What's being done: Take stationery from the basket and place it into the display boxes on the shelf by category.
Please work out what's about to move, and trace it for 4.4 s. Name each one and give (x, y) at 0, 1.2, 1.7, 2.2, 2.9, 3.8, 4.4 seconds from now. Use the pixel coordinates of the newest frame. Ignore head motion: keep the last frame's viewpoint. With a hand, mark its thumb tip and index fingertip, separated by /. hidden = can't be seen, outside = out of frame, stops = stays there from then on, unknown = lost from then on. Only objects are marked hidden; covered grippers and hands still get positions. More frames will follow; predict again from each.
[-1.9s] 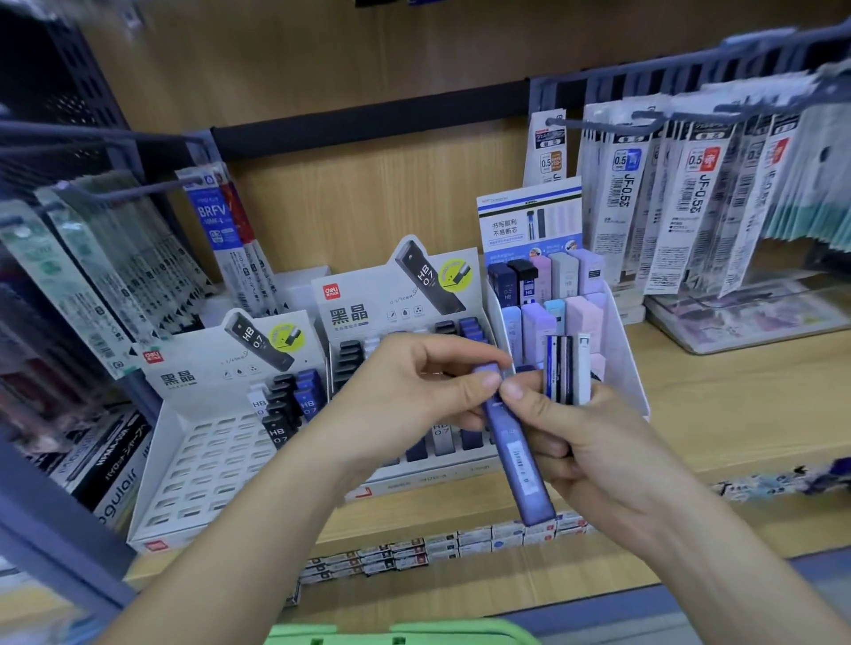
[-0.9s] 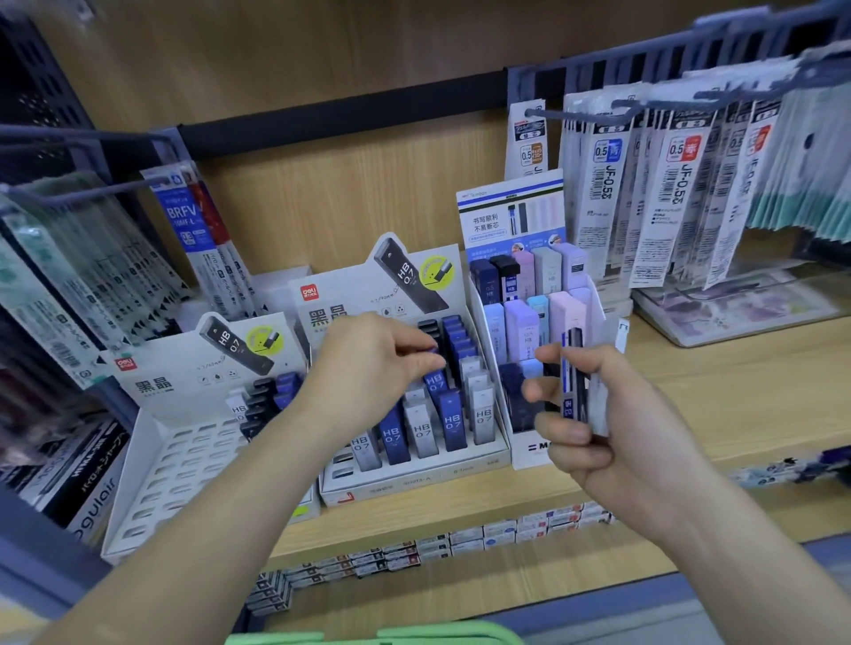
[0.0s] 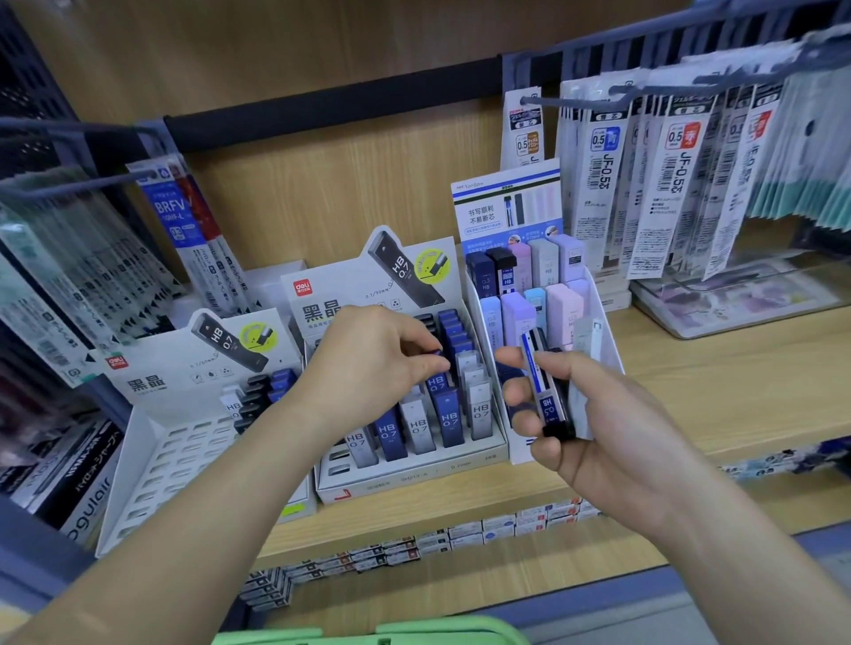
blue and white striped lead case with black cap: (545, 384) (550, 388) (508, 364) (524, 324) (584, 315) hidden hidden
pale grey MONO lead case: (588, 372) (601, 365) (626, 345) (682, 343) (714, 358) (700, 357) (626, 337)
left hand: (450, 359)/(443, 345) (455, 364)/(445, 370) (500, 391)/(478, 373) (536, 319)/(531, 261) (587, 296)/(589, 268) (618, 340)/(615, 321) (594, 314)/(612, 290)
right hand: (524, 358)/(489, 359) (529, 362)/(499, 376) (535, 371)/(528, 362) (682, 283)/(636, 327) (709, 333)/(659, 323) (697, 347)/(687, 328) (652, 331)/(640, 348)

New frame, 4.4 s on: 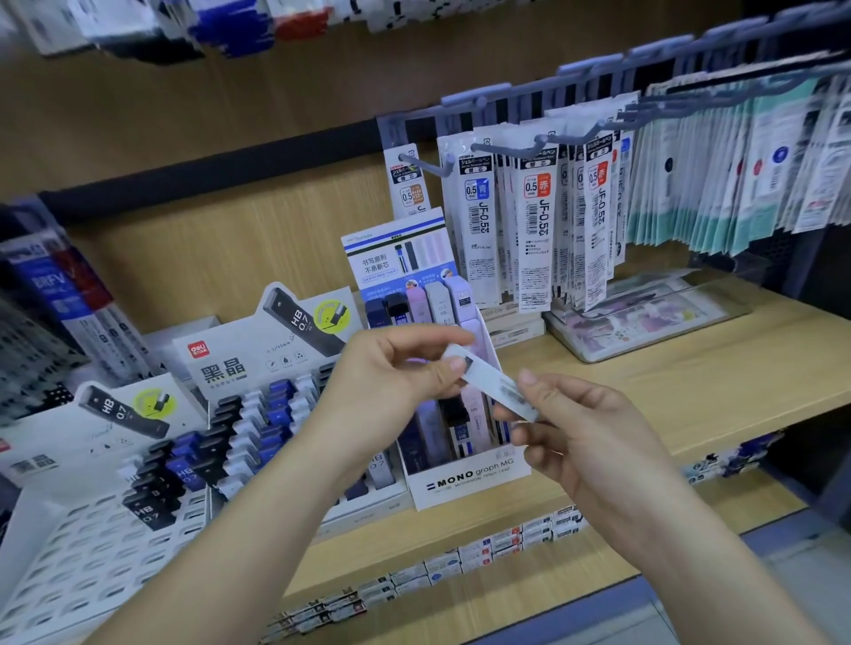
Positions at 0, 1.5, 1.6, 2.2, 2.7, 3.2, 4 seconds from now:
pale grey MONO lead case: (491, 382) (443, 298) (439, 300) stops
left hand: (458, 362)/(471, 338) (440, 274)/(437, 268) (429, 278)/(428, 270) (408, 286)/(412, 297) outside outside outside
right hand: (510, 375)/(497, 393) (517, 417)/(496, 390) (510, 413)/(489, 384) (514, 389)/(495, 357) outside outside outside

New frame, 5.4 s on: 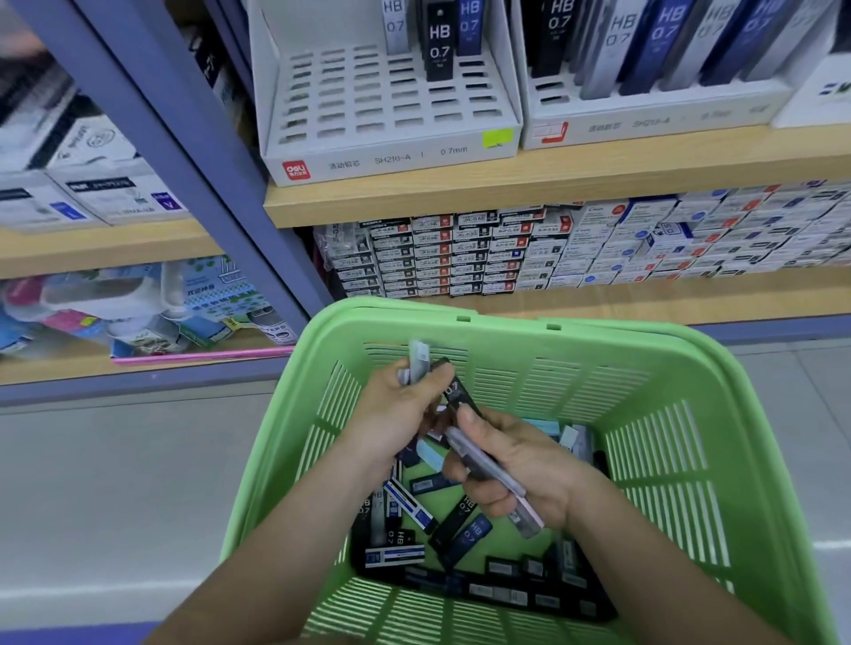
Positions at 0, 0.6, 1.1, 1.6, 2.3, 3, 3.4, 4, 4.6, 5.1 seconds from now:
translucent white HB lead case: (419, 363) (398, 300) (460, 188) outside outside outside outside hidden hidden hidden
translucent white HB lead case: hidden hidden hidden hidden (578, 115) (561, 122) (554, 115) outside (390, 38) hidden
blue HB pencil lead case: hidden hidden hidden hidden (629, 53) (602, 62) (600, 56) (610, 39) (578, 63) (590, 45)
black HB pencil lead case: (456, 392) (449, 351) (508, 244) (793, 13) (663, 82) (637, 86) (632, 83) (639, 73) (608, 99) (630, 65)
black HB pencil lead case: hidden (477, 346) (537, 221) outside (699, 27) (670, 35) (668, 32) (673, 47) (642, 59) (672, 30)
translucent grey HB lead case: (481, 460) (489, 411) (546, 281) outside (707, 115) (682, 121) (675, 123) (678, 121) (646, 141) (670, 118)
translucent grey HB lead case: (523, 517) (504, 459) (566, 377) outside (738, 217) (706, 215) (693, 219) (688, 218) (667, 234) (675, 214)
pale pink MONO lead case: (532, 512) (517, 457) (580, 375) outside (756, 208) (727, 205) (714, 209) (710, 209) (686, 224) (695, 208)
left hand: (453, 366)/(438, 388) (433, 286)/(446, 315) (474, 147)/(513, 176) outside outside outside outside outside outside outside
right hand: (452, 408)/(448, 440) (426, 364)/(426, 360) (460, 266)/(454, 242) (726, 13)/(719, 1) (594, 124)/(606, 126) (573, 133)/(585, 132) (578, 109)/(559, 128) (574, 87)/(591, 109) (553, 101)/(560, 116) (568, 84)/(584, 91)

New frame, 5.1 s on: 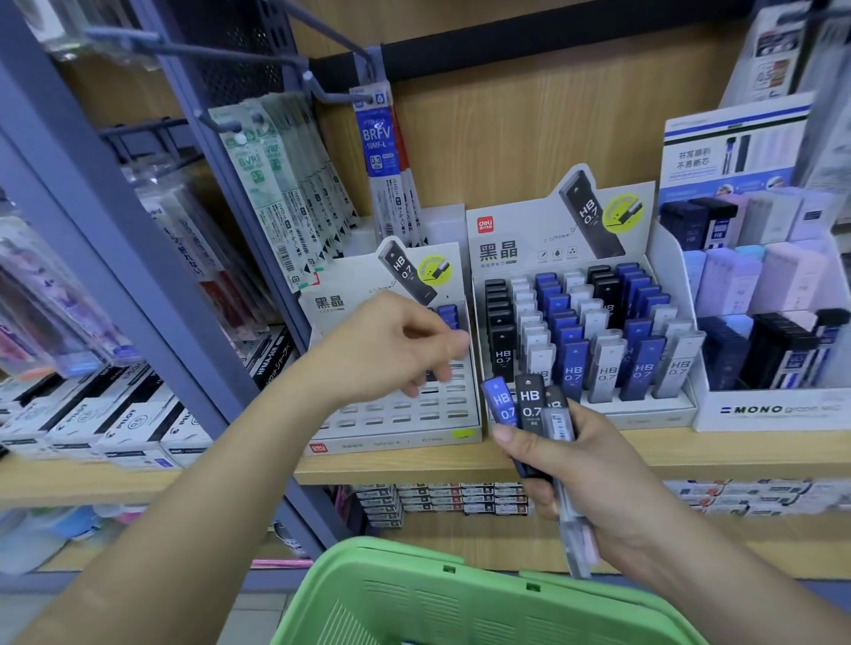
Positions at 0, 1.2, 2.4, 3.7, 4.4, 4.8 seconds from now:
blue HB pencil lead case: (503, 408) (449, 345) stops
black HB pencil lead case: (532, 422) (538, 428) (388, 301) hidden hidden hidden
black HB pencil lead case: (556, 403) (559, 411) (559, 422) (525, 410) (423, 382) (426, 389)
translucent grey HB lead case: (564, 463) (571, 467) (574, 499) (555, 509) (571, 464) (582, 450)
translucent grey HB lead case: (574, 545) (590, 555) (599, 567) (597, 575) (577, 548) (559, 519)
pale pink MONO lead case: (589, 543) (605, 552) (610, 555) (606, 564) (592, 541) (581, 517)
left hand: (465, 340)/(465, 354) (443, 329)/(446, 317) (375, 286)/(379, 274) (492, 364)/(502, 366) (424, 362)/(427, 362) (435, 372)/(426, 371)
right hand: (487, 436)/(506, 430) (504, 445)/(512, 441) (509, 399)/(528, 444) (480, 444)/(487, 456) (520, 390)/(535, 433) (528, 392)/(539, 408)

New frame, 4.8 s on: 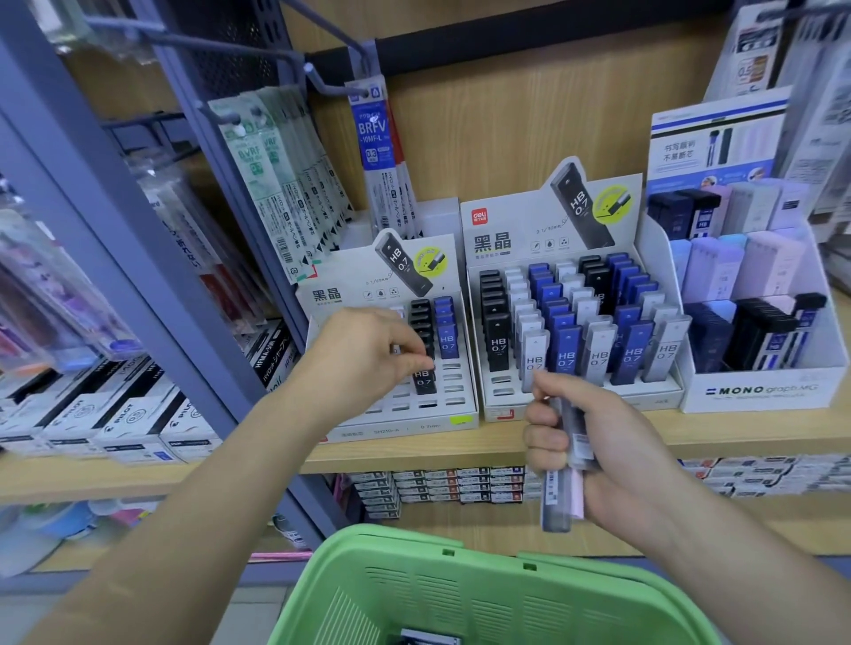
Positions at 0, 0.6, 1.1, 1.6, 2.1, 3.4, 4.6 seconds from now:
translucent grey HB lead case: (576, 430) (594, 427) (568, 398) (535, 314) (563, 364) (397, 353) hidden
translucent grey HB lead case: (555, 495) (563, 404) (594, 504) (613, 444) (625, 400) (540, 404) (596, 237)
pale pink MONO lead case: (576, 492) (577, 409) (599, 425) (627, 445) (646, 359) (575, 419) (731, 365)
left hand: (433, 360)/(423, 359) (567, 436)/(536, 416) (567, 372)/(567, 360) (519, 322)/(502, 302) (530, 334)/(545, 296) (391, 332)/(402, 325) (586, 201)/(590, 189)
right hand: (524, 375)/(535, 391) (579, 348)/(573, 338) (506, 407)/(524, 408) (567, 334)/(526, 363) (562, 352)/(562, 349) (524, 374)/(483, 385) (711, 331)/(669, 341)

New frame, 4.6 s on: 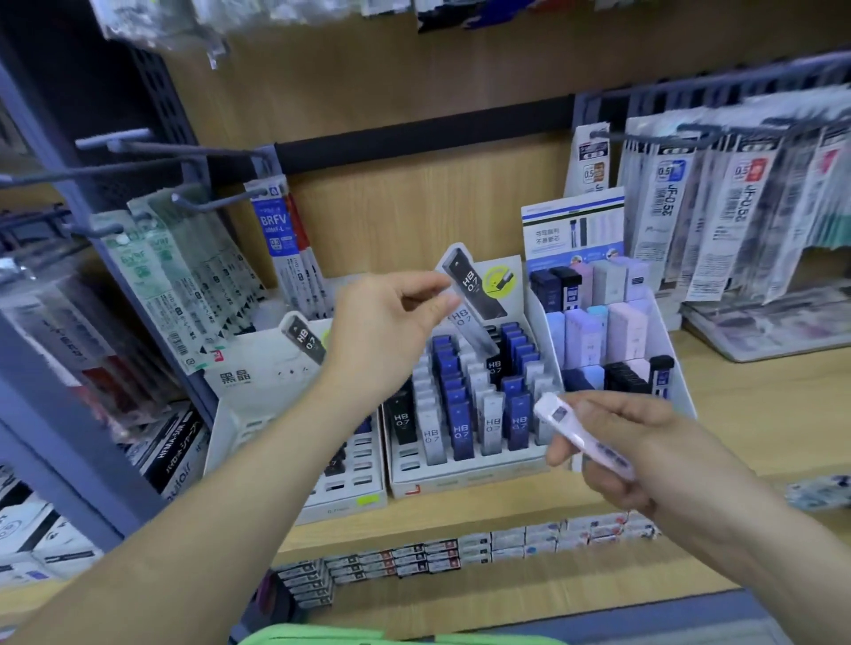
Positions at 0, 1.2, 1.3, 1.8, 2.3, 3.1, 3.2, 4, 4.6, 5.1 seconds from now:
translucent grey HB lead case: (467, 323) (498, 337) (497, 346) (500, 366) hidden hidden hidden hidden hidden hidden
pale pink MONO lead case: (585, 436) (618, 386) (619, 390) (613, 397) (590, 399) (613, 332) (606, 319) (655, 379) (645, 387) (645, 387)
left hand: (454, 293)/(457, 282) (485, 313)/(498, 304) (493, 329)/(501, 323) (502, 348)/(509, 346) (587, 373)/(594, 347) (578, 318)/(596, 302) (578, 300)/(584, 284) (656, 348)/(647, 337) (630, 338)/(648, 343) outside
right hand: (568, 404)/(535, 416) (607, 361)/(586, 374) (607, 368)/(590, 379) (602, 391)/(580, 381) (590, 382)/(559, 388) (697, 381)/(695, 377) (719, 378)/(711, 367) (672, 392)/(651, 375) (714, 393)/(693, 389) outside

